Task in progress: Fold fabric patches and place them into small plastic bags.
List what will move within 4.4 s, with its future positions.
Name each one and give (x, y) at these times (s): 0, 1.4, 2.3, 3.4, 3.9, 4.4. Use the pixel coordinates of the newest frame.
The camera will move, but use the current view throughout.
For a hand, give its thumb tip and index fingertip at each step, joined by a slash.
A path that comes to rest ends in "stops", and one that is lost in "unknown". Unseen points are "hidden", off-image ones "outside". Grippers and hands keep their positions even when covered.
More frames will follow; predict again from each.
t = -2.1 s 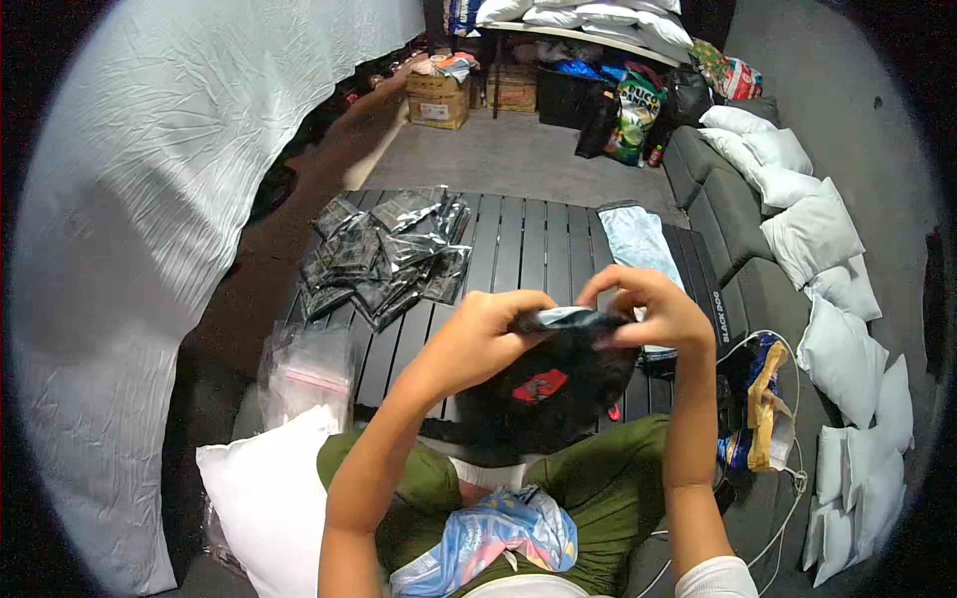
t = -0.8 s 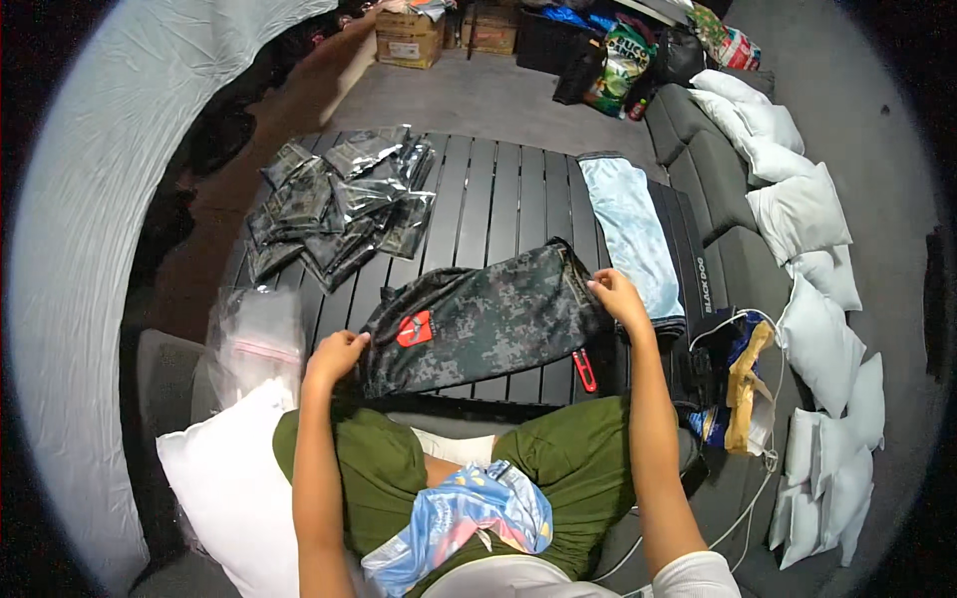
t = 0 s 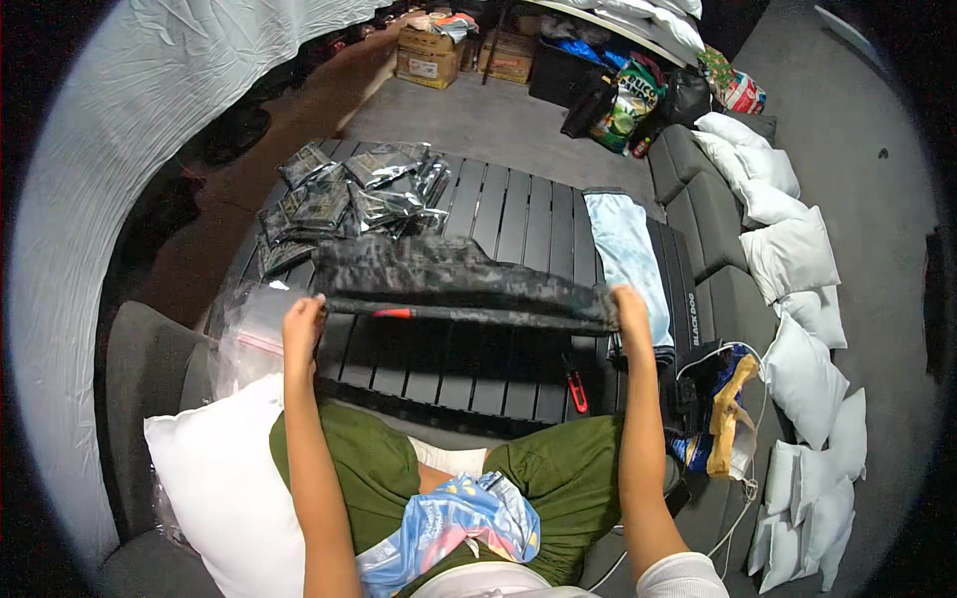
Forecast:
camouflage fabric with red emblem: (467, 287) (470, 355) (460, 344) (468, 350) (480, 371) (484, 361)
left hand: (318, 304)/(318, 316) (311, 294)/(304, 296) (330, 327)/(323, 327) (318, 304)/(326, 314) (255, 317)/(264, 326) (261, 318)/(268, 335)
right hand: (611, 289)/(606, 295) (621, 300)/(619, 300) (595, 390)/(613, 372) (611, 291)/(610, 297) (675, 300)/(679, 292) (661, 294)/(666, 287)

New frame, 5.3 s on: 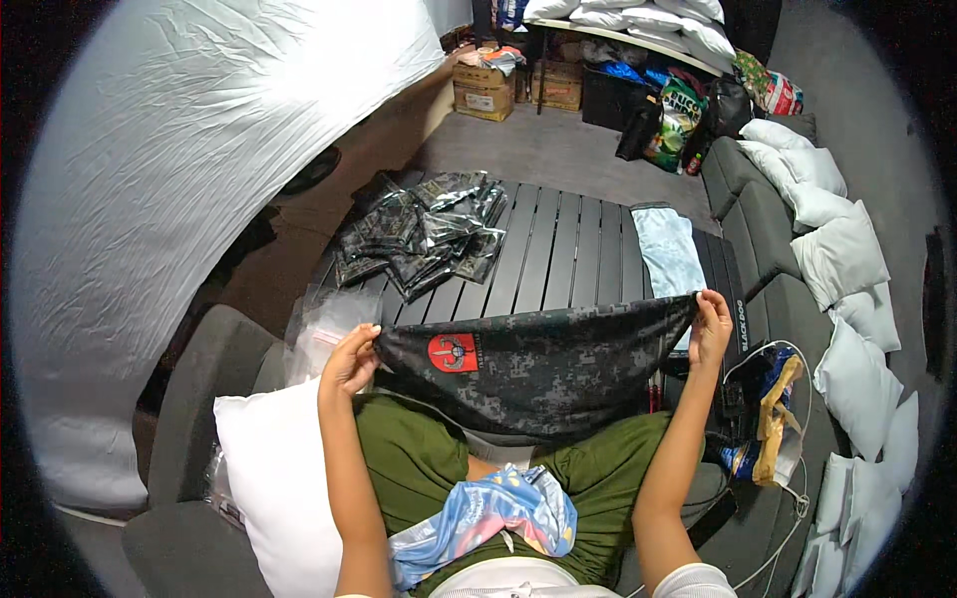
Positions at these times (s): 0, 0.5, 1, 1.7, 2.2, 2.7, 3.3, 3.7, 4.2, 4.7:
camouflage fabric with red emblem: (535, 368) (531, 366) (524, 357) (524, 309) (525, 340) (536, 312) (529, 348) (529, 353) (529, 343) (528, 339)
left hand: (373, 330)/(370, 330) (366, 318)/(365, 307) (351, 300)/(352, 294) (388, 255)/(389, 247) (393, 365)/(394, 364) (395, 272)/(398, 272) (392, 382)/(393, 380) (408, 338)/(410, 339) (420, 308)/(412, 312) (418, 300)/(409, 302)
right hand: (701, 296)/(705, 292) (700, 299)/(705, 296) (688, 302)/(694, 285) (679, 267)/(674, 262) (682, 370)/(677, 368) (682, 301)/(676, 297) (665, 391)/(661, 388) (652, 350)/(648, 338) (649, 332)/(650, 321) (645, 332)/(645, 317)

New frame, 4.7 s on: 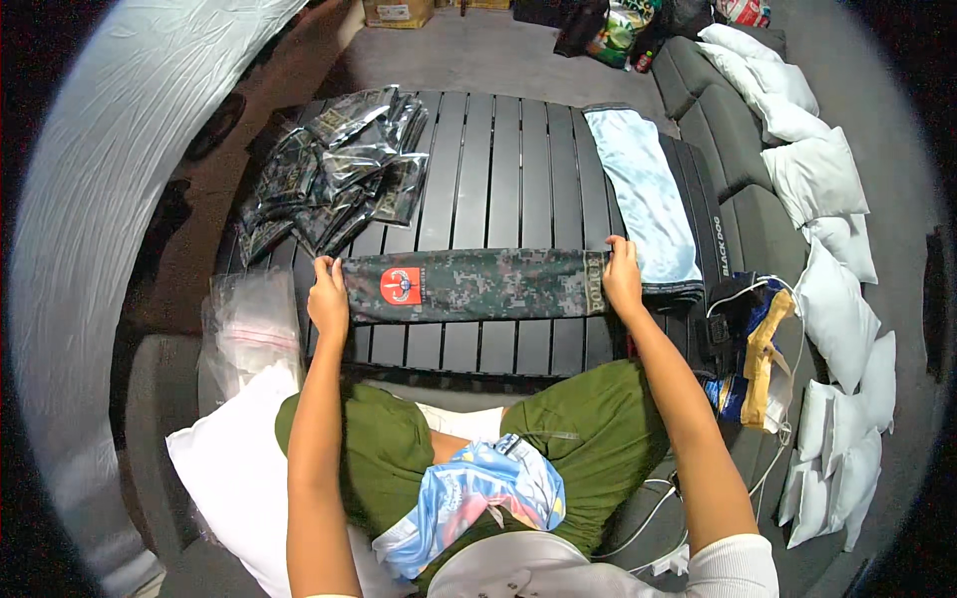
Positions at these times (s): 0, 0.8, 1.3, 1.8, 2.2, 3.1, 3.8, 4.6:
camouflage fabric with red emblem: (476, 284) (474, 286) (476, 276) (469, 324) (632, 307) (472, 289) (480, 290) (470, 294)
left hand: (336, 261)/(327, 264) (375, 280)/(360, 253) (397, 272)/(375, 245) (574, 299)/(578, 307) (625, 251)/(645, 264) (346, 282)/(334, 272) (342, 286)/(339, 289) (341, 289)/(339, 303)
right hand: (614, 258)/(613, 241) (560, 285)/(565, 251) (589, 271)/(606, 271) (592, 347)/(576, 319) (657, 338)/(576, 321) (605, 263)/(613, 247) (627, 250)/(630, 249) (606, 249)/(613, 253)

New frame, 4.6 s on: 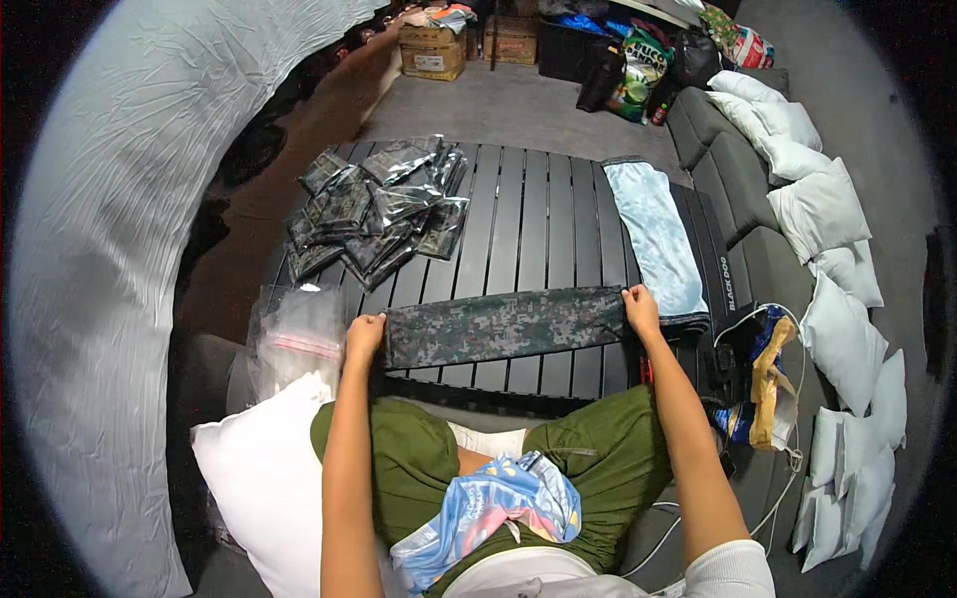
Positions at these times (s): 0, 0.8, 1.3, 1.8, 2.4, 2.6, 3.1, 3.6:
camouflage fabric with red emblem: (504, 326) (508, 325) (509, 324) (502, 326) (504, 326) (508, 323) (473, 327) (449, 327)
left hand: (386, 313)/(382, 326) (387, 306)/(381, 319) (387, 310)/(379, 327) (423, 313)/(402, 293) (462, 318)/(453, 297) (507, 320)/(499, 301) (554, 295)/(563, 301) (400, 312)/(390, 321)
right hand: (626, 290)/(633, 295) (628, 291)/(637, 296) (626, 291)/(637, 295) (575, 316)/(583, 288) (613, 309)/(629, 308) (616, 309)/(629, 313) (574, 317)/(575, 292) (622, 285)/(612, 267)

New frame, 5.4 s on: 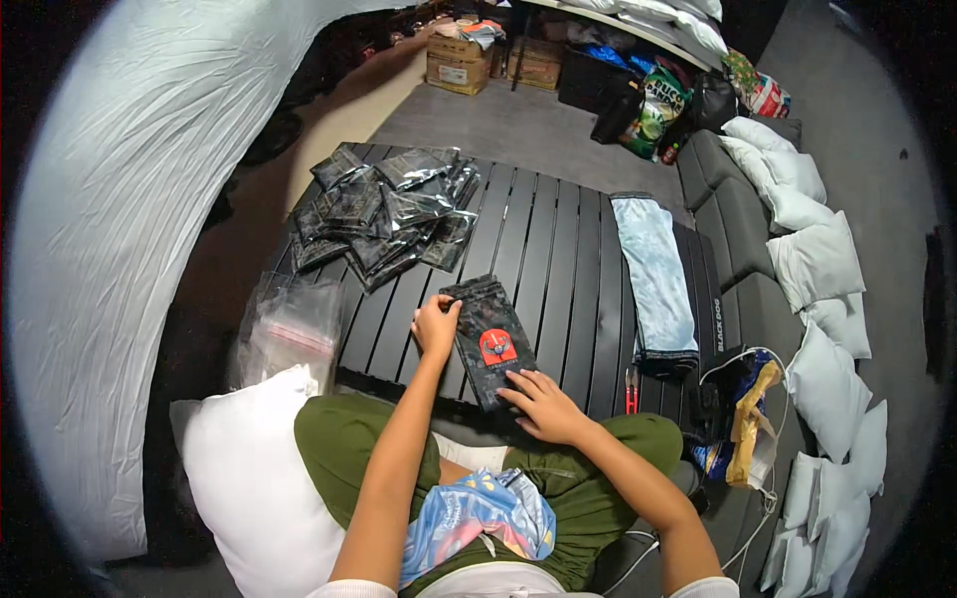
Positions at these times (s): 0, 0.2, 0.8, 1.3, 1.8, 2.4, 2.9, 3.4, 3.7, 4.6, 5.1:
left hand: (459, 303)/(446, 302) (453, 302)/(443, 298) (494, 374)/(482, 317) (482, 408)/(505, 381) (470, 332)/(469, 336) (457, 320)/(450, 326) (457, 318)/(447, 308) (462, 319)/(457, 302) (475, 328)/(465, 302) (459, 345)/(457, 331) (465, 319)/(458, 299)
right hand: (523, 419)/(503, 390) (527, 412)/(508, 384) (521, 418)/(515, 370) (531, 411)/(516, 371) (521, 345)/(522, 345) (512, 315)/(520, 323) (514, 318)/(516, 302) (508, 318)/(509, 294) (485, 331)/(487, 304) (515, 351)/(519, 342) (531, 325)/(536, 319)

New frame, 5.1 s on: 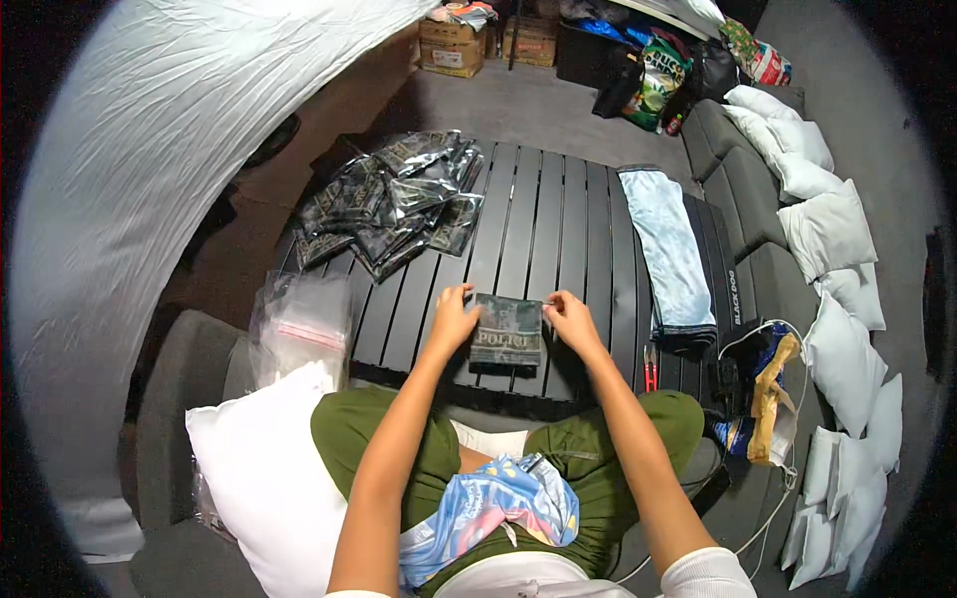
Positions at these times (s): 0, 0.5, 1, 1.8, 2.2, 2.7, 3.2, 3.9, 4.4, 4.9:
small clear plastic bag: hidden hidden hidden hidden (311, 327) (317, 320) (311, 302) (362, 265) (456, 304) (408, 310)
left hand: (480, 304)/(472, 285) (479, 349)/(471, 331) (474, 373)/(468, 352) (306, 333)/(305, 326) (322, 348)/(325, 343) (330, 352)/(334, 342) (322, 344)/(319, 332) (327, 310)/(319, 290) (236, 309)/(231, 294) (312, 324)/(316, 329)
right hand: (547, 307)/(552, 301) (525, 375)/(535, 356) (528, 374)/(546, 359) (336, 319)/(328, 308) (326, 322)/(328, 317) (329, 300)/(329, 299) (328, 270)/(329, 274) (421, 232)/(421, 233) (502, 242)/(499, 239) (464, 267)/(461, 264)

